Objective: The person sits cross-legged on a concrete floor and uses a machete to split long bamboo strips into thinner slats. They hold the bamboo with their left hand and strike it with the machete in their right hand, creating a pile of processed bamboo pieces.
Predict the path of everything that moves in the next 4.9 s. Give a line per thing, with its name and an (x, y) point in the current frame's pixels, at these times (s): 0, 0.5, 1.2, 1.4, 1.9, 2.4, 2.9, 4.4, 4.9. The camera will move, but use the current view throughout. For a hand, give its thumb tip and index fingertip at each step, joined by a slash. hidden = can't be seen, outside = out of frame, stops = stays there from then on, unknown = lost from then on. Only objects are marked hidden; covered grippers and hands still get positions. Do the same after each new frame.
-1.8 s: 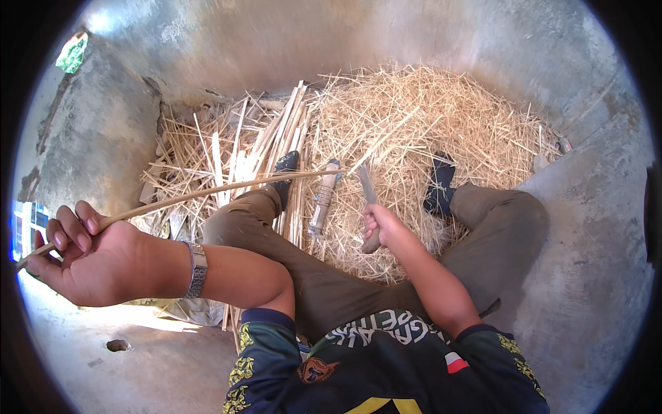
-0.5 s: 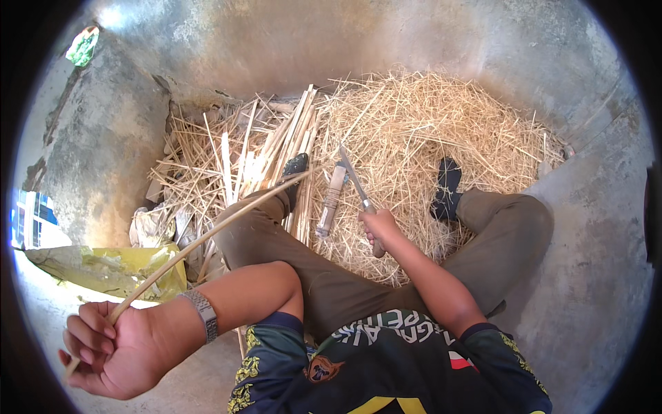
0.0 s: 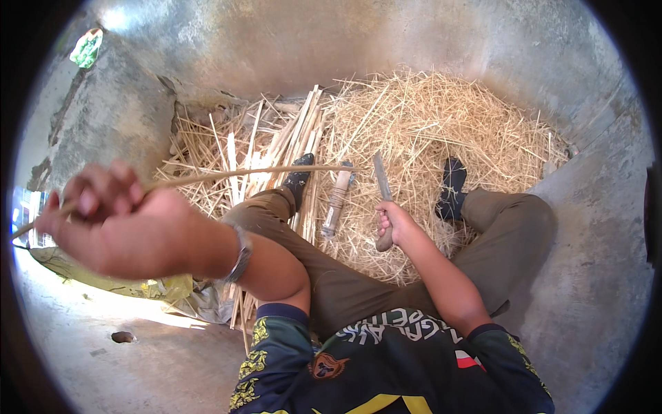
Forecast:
long bamboo strip: (202, 177) (307, 83) (287, 68) (278, 73) (286, 79) (289, 86) (301, 92) (291, 98) (286, 91)
machete: (385, 193) (376, 202) (373, 200) (376, 174) (388, 168) (391, 177) (376, 189) (372, 205) (369, 208)
left hand: (45, 211)/(67, 192) outside/(259, 11) (215, 6)/(246, 16) (202, 13)/(237, 22) (222, 11)/(253, 25) (223, 16)/(252, 28) (233, 11)/(261, 23) (211, 23)/(237, 32) (218, 22)/(237, 34)
right hand: (376, 207)/(385, 212) (376, 235)/(381, 244) (373, 229)/(379, 237) (374, 223)/(378, 232) (380, 216)/(384, 226) (385, 216)/(390, 225) (379, 222)/(385, 229) (374, 230)/(380, 231) (365, 223)/(371, 231)

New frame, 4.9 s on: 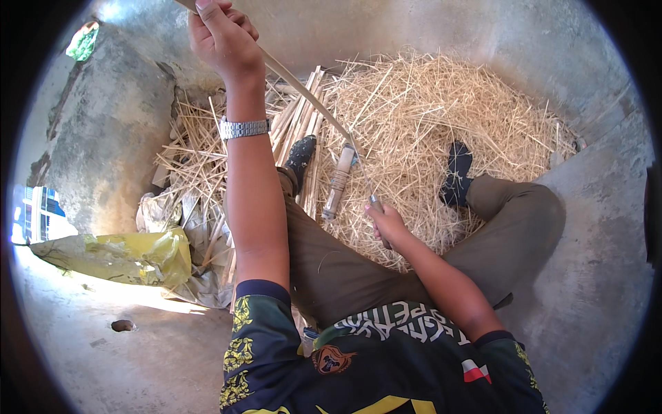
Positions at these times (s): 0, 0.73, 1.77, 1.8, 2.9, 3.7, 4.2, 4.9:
long bamboo strip: (277, 67) (292, 72) (273, 69) (272, 70) (293, 77) (277, 72) (274, 69) (231, 81)
machete: (369, 190) (417, 133) (373, 186) (372, 184) (386, 180) (382, 191) (380, 181) (389, 178)
left hand: (203, 1)/(225, 11) outside (169, 29)/(214, 10) (171, 27)/(216, 9) outside (197, 7)/(228, 6) (189, 15)/(224, 8) (103, 47)/(139, 27)
right hand: (365, 205)/(371, 214) (395, 180)/(396, 188) (374, 208)/(383, 211) (374, 207)/(383, 211) (382, 197)/(389, 207) (385, 216)/(391, 216) (381, 205)/(385, 206) (392, 200)/(399, 200)

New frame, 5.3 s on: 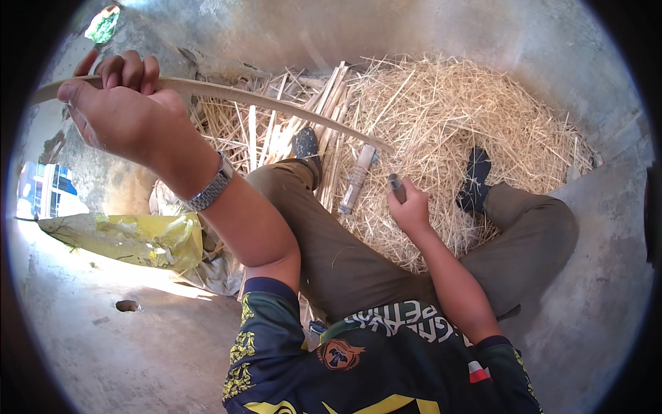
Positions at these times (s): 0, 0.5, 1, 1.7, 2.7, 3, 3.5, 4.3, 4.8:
long bamboo strip: (228, 93) (218, 137) (209, 105) (215, 93) (265, 83) (273, 78) (261, 83) (211, 92) (240, 88)
machete: (392, 172) (402, 185) (410, 173) (405, 174) (402, 172) (388, 152) (399, 194) (391, 185) (400, 176)
left hand: (61, 102)/(99, 60) (33, 267)/(37, 226) (70, 106)/(105, 58) (82, 75)/(110, 40) (147, 13)/(139, 25) (180, 5)/(177, 12) (155, 23)/(154, 32) (94, 94)/(95, 96) (74, 87)/(102, 76)
right hand: (392, 193)/(397, 191) (404, 208)/(410, 212) (405, 200)/(407, 207) (401, 203)/(403, 209) (399, 201)/(401, 210) (392, 196)/(397, 203) (397, 217)/(400, 222) (394, 211)/(397, 217) (398, 203)/(401, 211)

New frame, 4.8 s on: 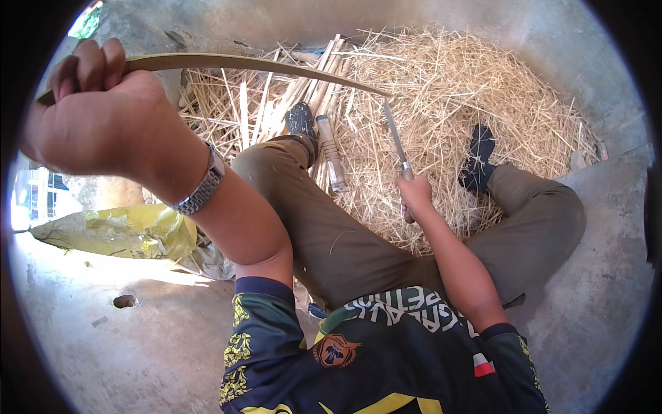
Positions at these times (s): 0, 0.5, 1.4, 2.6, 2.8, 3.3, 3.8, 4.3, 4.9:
long bamboo strip: (217, 61) (206, 73) (233, 50) (264, 24) (270, 26) (251, 31) (236, 32) (221, 30) (210, 34)
machete: (400, 152) (403, 162) (399, 113) (369, 131) (368, 103) (354, 95) (324, 84) (324, 89) (325, 103)
right hand: (399, 180)/(402, 189) (399, 184)/(403, 192) (399, 165)/(402, 174) (382, 169)/(386, 174) (371, 157)/(373, 163) (367, 145)/(369, 151) (354, 148)/(358, 151) (358, 142)/(364, 143) (353, 149)/(361, 151)

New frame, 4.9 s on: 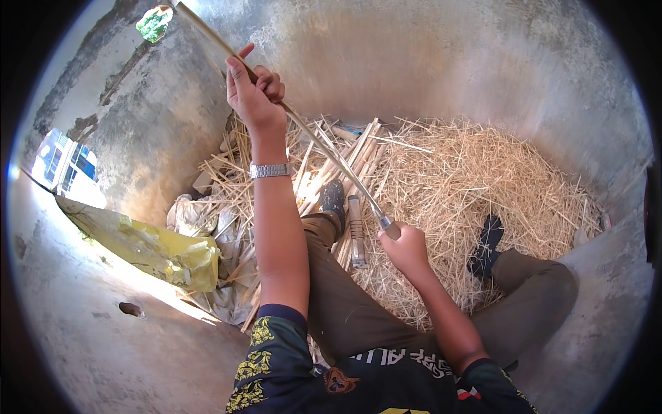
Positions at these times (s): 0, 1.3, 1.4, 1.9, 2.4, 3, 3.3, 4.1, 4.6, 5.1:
long bamboo strip: (290, 112) (292, 112) (292, 112) (288, 114) (290, 118) (290, 116) (294, 115) (316, 112) stops
machete: (364, 190) (357, 179) (367, 172) (364, 191) (376, 213) (367, 199) (381, 175) (394, 221) (381, 205) (385, 221)
right hand: (382, 234)/(388, 236) (384, 231)/(390, 233) (384, 225)/(389, 230) (386, 232)/(391, 233) (390, 249)/(394, 253) (383, 243)/(388, 247) (392, 236)/(396, 239) (392, 251)/(396, 251) (390, 249)/(394, 250) (394, 257)/(399, 257)

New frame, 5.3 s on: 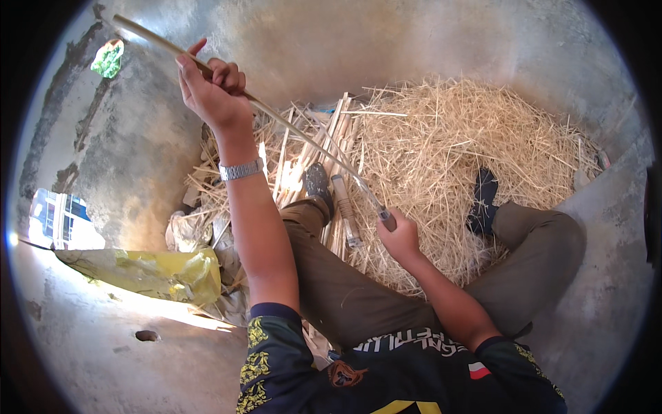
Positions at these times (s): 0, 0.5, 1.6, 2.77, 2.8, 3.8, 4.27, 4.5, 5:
long bamboo strip: (260, 105) (268, 108) (269, 116) (274, 117) (273, 117) (260, 123) (220, 151) (216, 173) (230, 149)
machete: (365, 189) (377, 197) (388, 187) (395, 202) (392, 213) (384, 204) (384, 198) (368, 179) (409, 197)
left hand: (178, 57)/(207, 40) (184, 52)/(210, 37) (185, 57)/(199, 47) (182, 53)/(209, 41) (187, 54)/(213, 43) (148, 66)/(175, 73) (62, 155)/(86, 145) (38, 226)/(58, 233) (42, 200)/(71, 199)
right hand: (381, 221)/(386, 219) (393, 230)/(399, 230) (393, 223)/(397, 231) (394, 222)/(400, 225) (396, 229)/(403, 232) (394, 226)/(399, 228) (393, 226)/(397, 229) (393, 218)/(398, 219) (408, 226)/(411, 231)

